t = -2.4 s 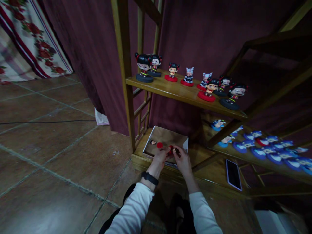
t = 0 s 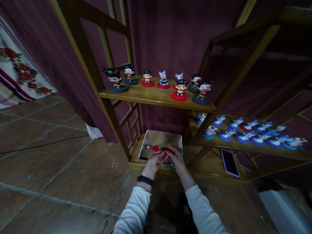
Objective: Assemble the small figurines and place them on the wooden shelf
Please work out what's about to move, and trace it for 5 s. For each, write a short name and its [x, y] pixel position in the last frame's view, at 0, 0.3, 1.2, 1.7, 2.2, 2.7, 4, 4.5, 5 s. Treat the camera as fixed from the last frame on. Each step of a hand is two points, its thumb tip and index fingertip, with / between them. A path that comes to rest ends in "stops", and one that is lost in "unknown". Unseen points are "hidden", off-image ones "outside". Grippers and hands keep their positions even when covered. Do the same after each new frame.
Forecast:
right hand: [167, 152]/[167, 148] [168, 151]/[167, 144] [170, 150]/[169, 148] [166, 152]/[166, 149] [167, 153]/[166, 150] [167, 153]/[166, 152] [169, 153]/[169, 151] [168, 153]/[168, 152] [167, 154]/[168, 154]

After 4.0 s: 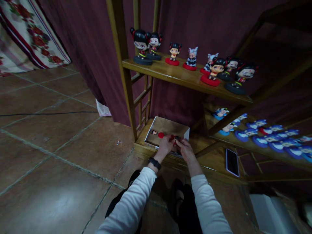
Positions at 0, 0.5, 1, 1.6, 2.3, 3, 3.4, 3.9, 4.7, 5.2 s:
small black-haired figurine with red base: [175, 140] [174, 140] [173, 140] [176, 155] [183, 204] [182, 192] [180, 191] stops
right hand: [177, 141]/[177, 139] [175, 141]/[175, 140] [174, 142]/[175, 142] [184, 161]/[181, 155] [191, 220]/[188, 201] [185, 202]/[185, 193] [182, 197]/[183, 192] [184, 200]/[184, 192] [182, 197]/[183, 185] [183, 200]/[183, 185]

